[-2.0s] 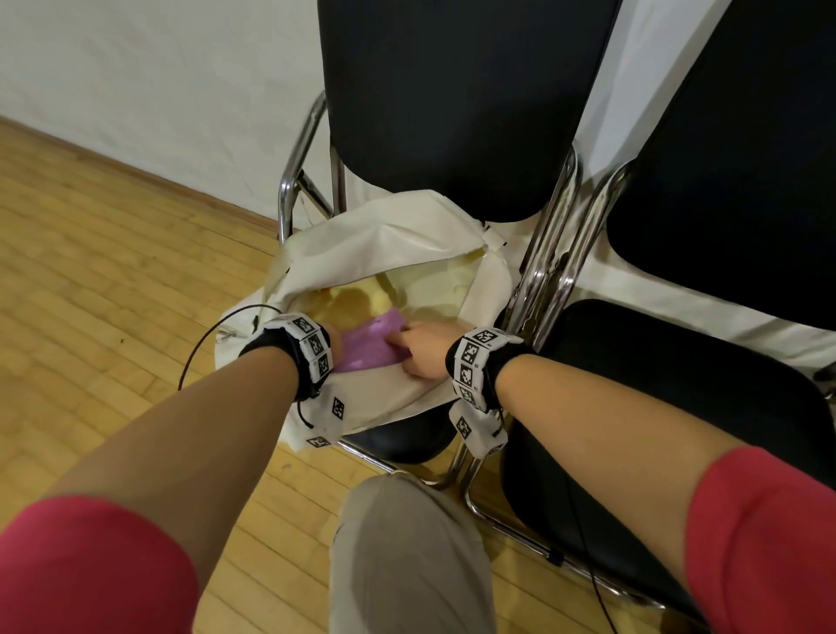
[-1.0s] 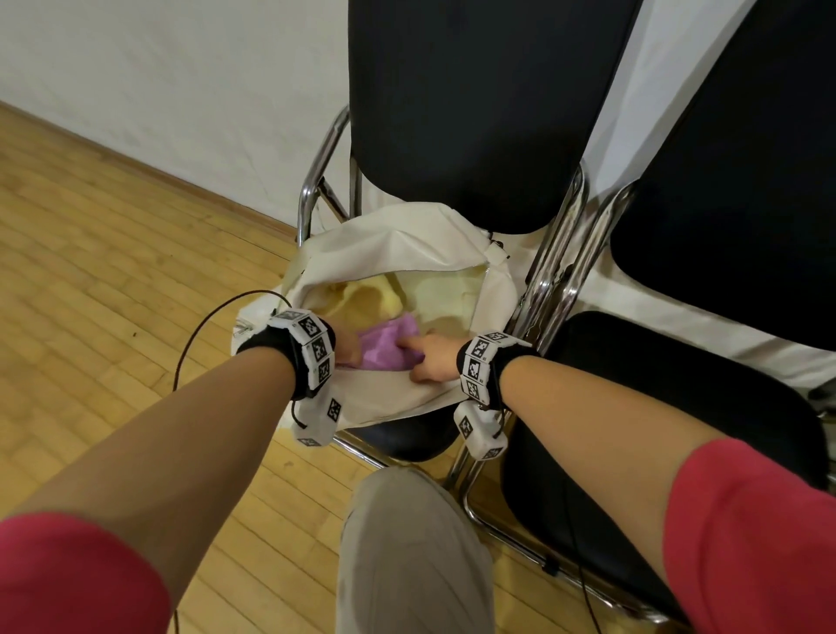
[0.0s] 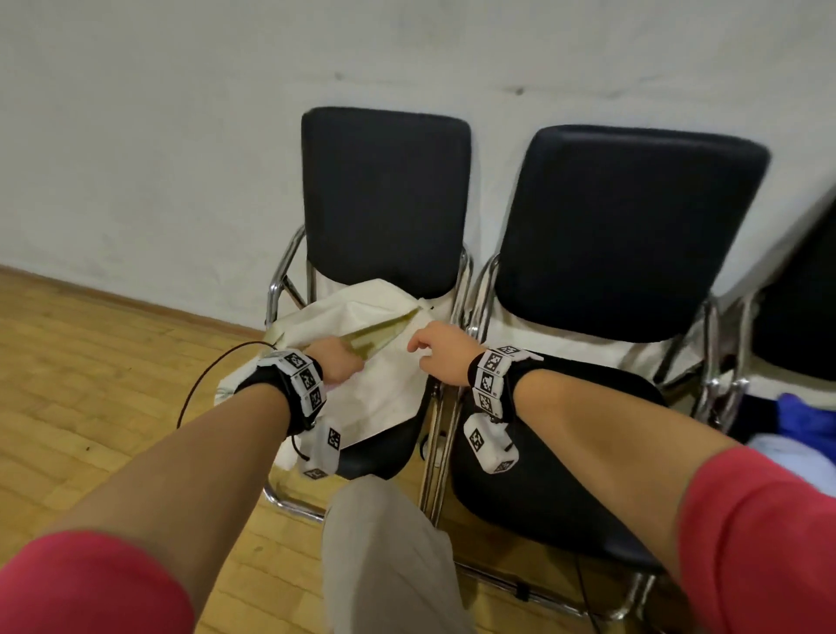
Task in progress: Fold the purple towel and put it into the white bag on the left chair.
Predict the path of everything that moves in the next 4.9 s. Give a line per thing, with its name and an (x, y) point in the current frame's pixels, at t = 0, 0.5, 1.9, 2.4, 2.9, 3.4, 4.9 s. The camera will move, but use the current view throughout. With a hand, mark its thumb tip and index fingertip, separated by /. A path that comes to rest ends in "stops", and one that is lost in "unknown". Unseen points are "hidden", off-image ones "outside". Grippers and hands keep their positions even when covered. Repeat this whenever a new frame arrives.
purple towel: hidden outside outside outside outside outside (756, 380)
white bag: (353, 353) (318, 370) stops
left hand: (358, 365)/(350, 377) (572, 366)/(562, 367) outside outside outside outside (761, 283)/(770, 288)
right hand: (422, 357)/(409, 348) (679, 401)/(658, 379) outside outside outside outside outside

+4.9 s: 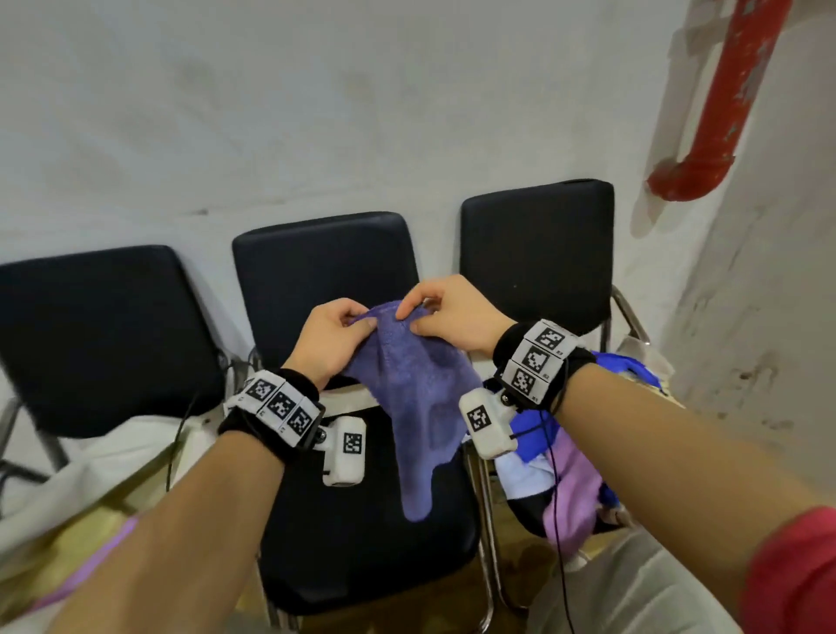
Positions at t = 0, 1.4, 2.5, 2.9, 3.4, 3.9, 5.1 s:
purple towel: (415, 386) (328, 421) (369, 506) (371, 517) (371, 513) stops
left hand: (373, 322)/(374, 324) (246, 396)/(243, 397) (292, 533)/(295, 533) (294, 534)/(297, 534) (305, 506)/(304, 508) (300, 502)/(299, 498) (310, 564)/(297, 573)
right hand: (417, 326)/(402, 319) (393, 349)/(388, 353) (437, 472)/(435, 472) (438, 475)/(435, 474) (432, 459)/(429, 461) (435, 453)/(433, 458) (445, 510)/(455, 508)

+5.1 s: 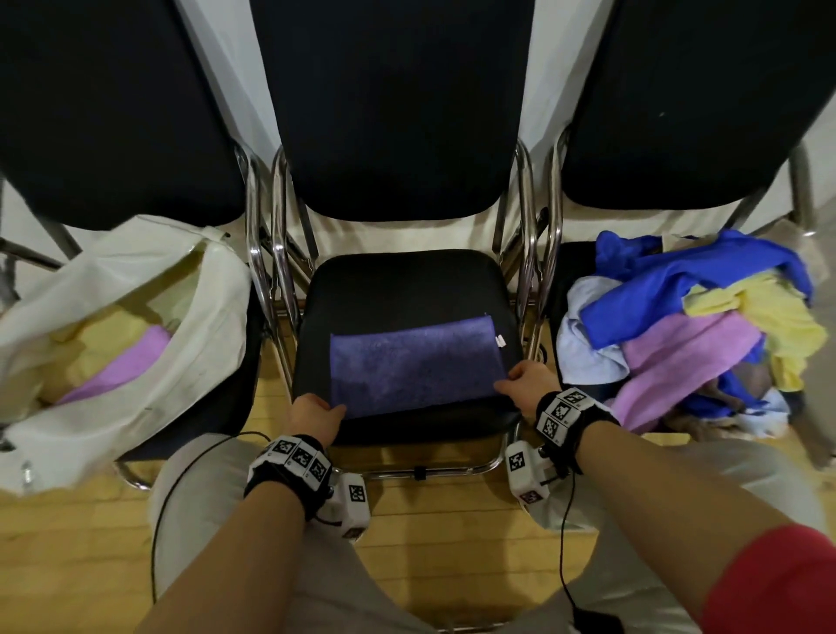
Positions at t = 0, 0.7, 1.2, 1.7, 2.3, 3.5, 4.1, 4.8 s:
purple towel: (415, 367) (414, 369) (430, 372) (407, 374) (381, 379) (389, 373) stops
left hand: (344, 408)/(330, 412) (337, 409)/(331, 415) (356, 407)/(351, 413) (367, 373)/(373, 373) (363, 382)/(357, 361) (370, 403)/(357, 360) (363, 399)/(353, 359) (379, 403)/(388, 396)
right hand: (493, 383)/(503, 382) (492, 372)/(508, 369) (500, 371)/(505, 366) (448, 347)/(443, 345) (400, 366)/(395, 349) (415, 416)/(415, 372) (411, 402)/(403, 375) (413, 424)/(405, 400)

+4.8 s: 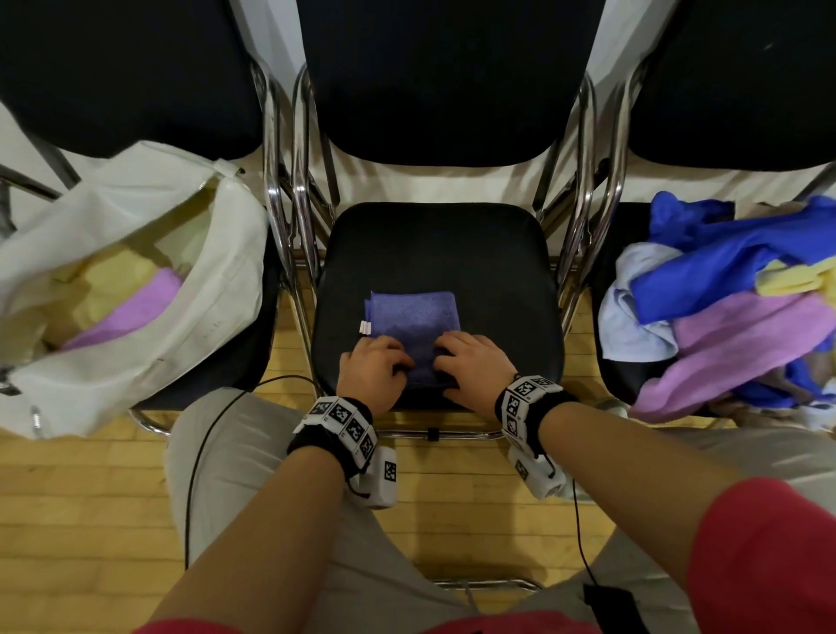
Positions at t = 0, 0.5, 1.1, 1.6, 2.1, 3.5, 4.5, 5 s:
purple towel: (415, 329) (418, 327) (427, 339) (429, 339) (430, 341) (164, 258) (137, 228) (143, 222)
white bag: (128, 288) (128, 288) (128, 288) (128, 288) (128, 288) (128, 288) (153, 289) (167, 290)
left hand: (405, 367)/(415, 359) (416, 383)/(410, 360) (411, 363)/(401, 353) (400, 324)/(389, 332) (400, 328)/(382, 333) (156, 252)/(177, 249) outside outside
right hand: (441, 390)/(432, 365) (440, 356)/(440, 354) (458, 342)/(460, 343) (459, 327)/(466, 335) (452, 329)/(464, 336) (169, 257)/(152, 224) (147, 227)/(153, 228) unknown

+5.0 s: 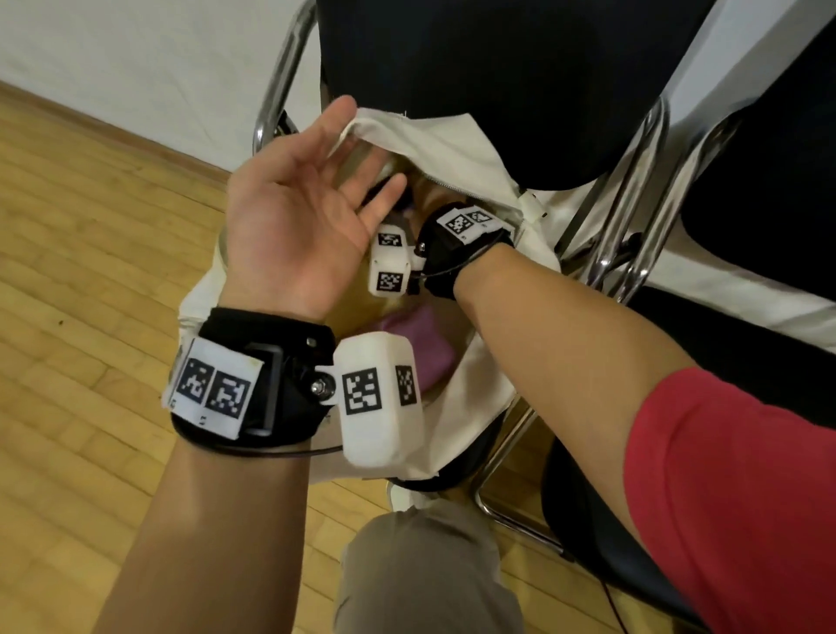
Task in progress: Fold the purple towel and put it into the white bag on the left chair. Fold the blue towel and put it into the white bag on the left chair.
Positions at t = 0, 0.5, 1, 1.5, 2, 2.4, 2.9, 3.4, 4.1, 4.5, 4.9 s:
white bag: (372, 294) (369, 298) (376, 305) (389, 364) stops
left hand: (329, 141)/(362, 120) (347, 159)/(372, 135) (385, 192)/(388, 175) (588, 338)/(573, 281) outside outside outside outside outside outside unknown

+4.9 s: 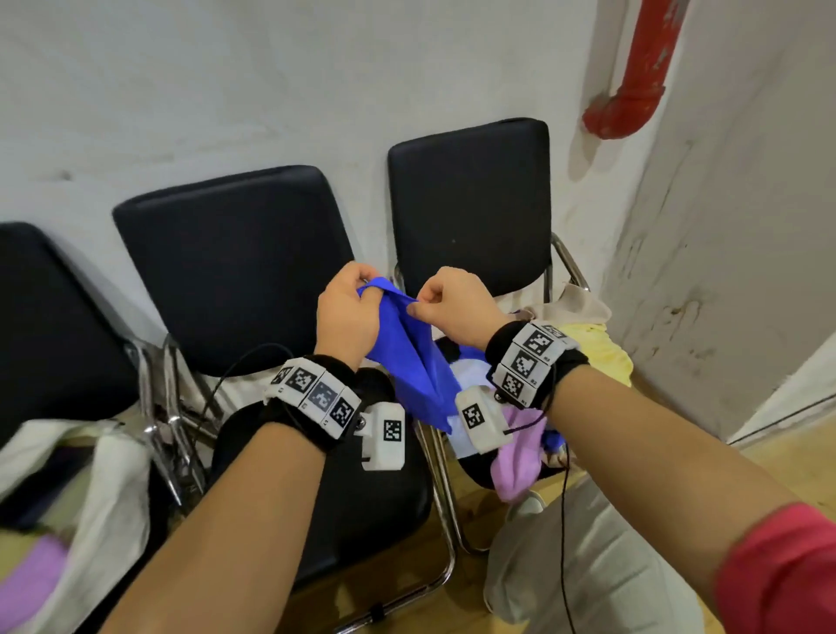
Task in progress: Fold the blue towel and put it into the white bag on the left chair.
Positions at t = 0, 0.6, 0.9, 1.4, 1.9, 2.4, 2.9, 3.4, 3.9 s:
blue towel: (411, 356) (251, 401) (245, 420) (260, 423) (277, 417) (271, 397) (269, 341) (292, 409) (318, 486)
left hand: (373, 289)/(383, 285) (148, 344)/(161, 337) (115, 365)/(125, 360) (123, 395)/(123, 396) (118, 405)/(124, 405) (124, 383)/(129, 388) (136, 337)/(144, 338) (194, 451)/(195, 458) (230, 567)/(229, 567)
right hand: (411, 306)/(422, 316) (302, 384)/(286, 381) (295, 386)/(286, 391) (316, 348)/(312, 360) (344, 323)/(337, 329) (337, 294)/(340, 302) (332, 263)/(324, 268) (369, 378)/(369, 384) (402, 477)/(405, 479)

